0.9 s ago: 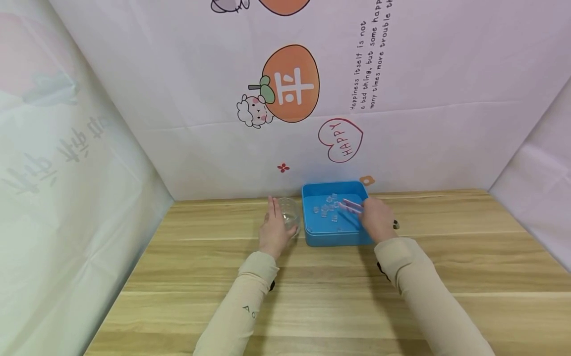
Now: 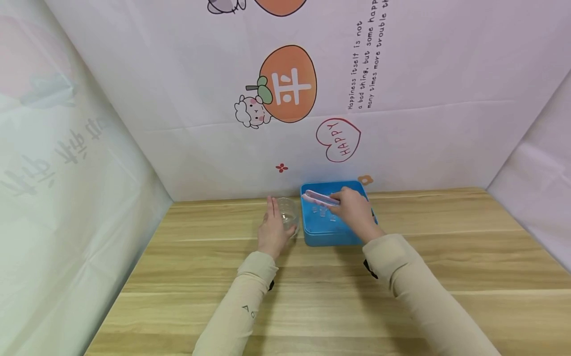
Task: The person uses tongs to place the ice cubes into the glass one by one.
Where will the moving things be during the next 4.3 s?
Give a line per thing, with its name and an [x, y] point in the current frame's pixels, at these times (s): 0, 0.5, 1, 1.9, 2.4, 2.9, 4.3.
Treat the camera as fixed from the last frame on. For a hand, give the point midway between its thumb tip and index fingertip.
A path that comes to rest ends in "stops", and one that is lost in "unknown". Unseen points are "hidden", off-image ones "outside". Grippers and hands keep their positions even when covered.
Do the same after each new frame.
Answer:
pink tongs: [324, 200] [310, 209] [308, 211] [307, 211] [324, 200] [342, 208] [349, 217]
clear ice cube: [305, 195] [290, 206] [288, 209] hidden hidden hidden hidden
right hand: [335, 205] [320, 213] [317, 215] [318, 215] [334, 204] [353, 211] [358, 219]

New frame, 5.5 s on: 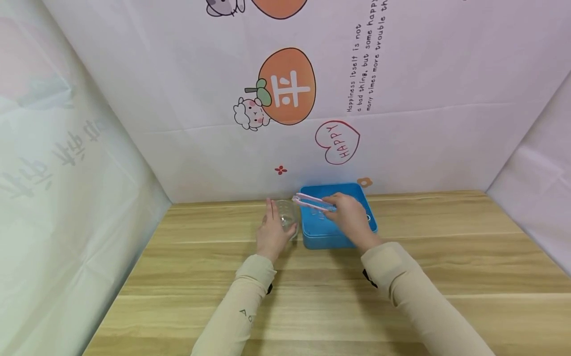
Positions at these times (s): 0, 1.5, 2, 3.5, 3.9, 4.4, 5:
pink tongs: [316, 203] [310, 210] [324, 206] [335, 217] [337, 217] [339, 218] [342, 216]
right hand: [328, 208] [321, 214] [334, 211] [345, 219] [347, 220] [349, 220] [352, 218]

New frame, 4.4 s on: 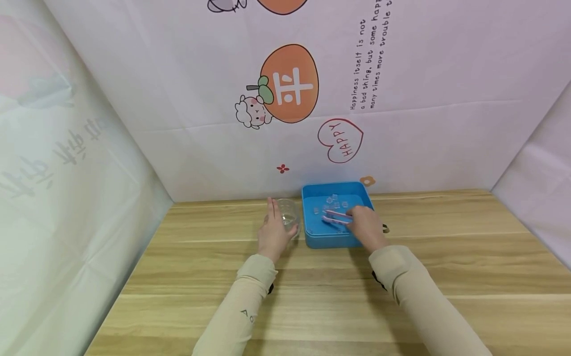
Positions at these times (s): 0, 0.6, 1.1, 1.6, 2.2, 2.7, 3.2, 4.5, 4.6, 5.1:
pink tongs: [342, 218] [344, 215] [343, 208] [321, 202] [308, 212] [308, 211] [325, 201] [354, 209] stops
clear ice cube: [326, 216] [327, 212] [324, 203] [301, 198] [289, 209] hidden hidden hidden hidden hidden
right hand: [352, 220] [354, 218] [353, 211] [331, 207] [319, 215] [319, 215] [335, 206] [366, 216] stops

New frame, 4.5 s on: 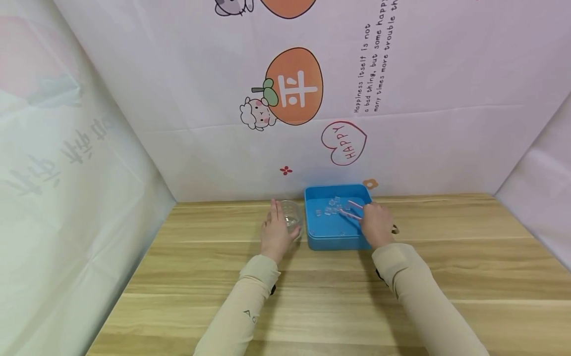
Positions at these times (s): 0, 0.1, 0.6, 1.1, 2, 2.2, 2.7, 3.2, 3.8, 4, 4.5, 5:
pink tongs: [357, 212] [356, 212] [353, 212] [352, 214] [357, 210] [356, 206] [336, 201] [313, 208] [312, 213] [312, 213] [313, 210] [330, 201]
clear ice cube: [347, 207] [347, 207] [347, 207] [338, 209] [340, 204] [338, 200] [316, 194] [294, 205] [292, 211] hidden hidden hidden
right hand: [369, 218] [368, 218] [366, 218] [363, 217] [366, 213] [367, 210] [347, 204] [325, 212] [323, 216] [323, 217] [325, 214] [341, 206]

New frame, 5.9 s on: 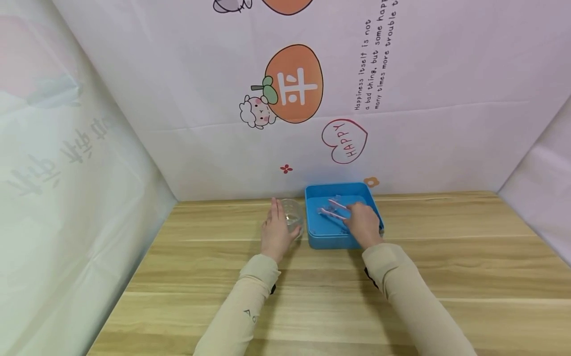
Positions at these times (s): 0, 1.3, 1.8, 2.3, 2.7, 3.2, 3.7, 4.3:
pink tongs: [340, 212] [340, 213] [346, 209] [348, 203] [339, 198] [315, 205] [308, 214] [310, 212]
clear ice cube: [326, 209] [326, 208] [330, 203] [331, 196] [321, 191] [295, 200] [289, 210] hidden
right hand: [350, 214] [350, 216] [355, 212] [359, 207] [351, 202] [327, 209] [319, 217] [322, 216]

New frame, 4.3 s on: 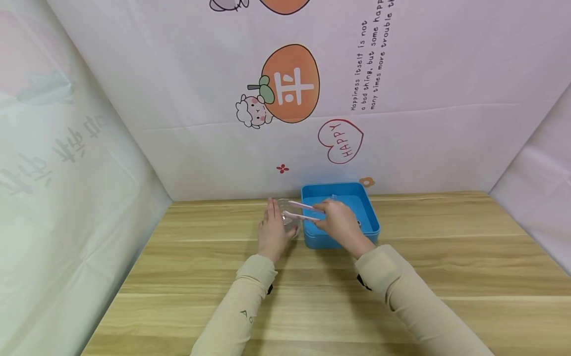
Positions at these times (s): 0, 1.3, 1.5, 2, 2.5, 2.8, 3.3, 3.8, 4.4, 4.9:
pink tongs: [306, 212] [343, 213] [344, 213] [342, 214] [343, 214] [344, 212] [344, 203] [323, 200] [307, 210] [307, 211]
clear ice cube: [331, 209] [331, 209] [331, 209] [328, 210] [329, 211] [329, 208] [328, 197] [304, 195] [287, 207] [287, 208]
right hand: [318, 216] [355, 216] [354, 217] [352, 217] [353, 217] [354, 215] [355, 207] [334, 205] [318, 213] [318, 215]

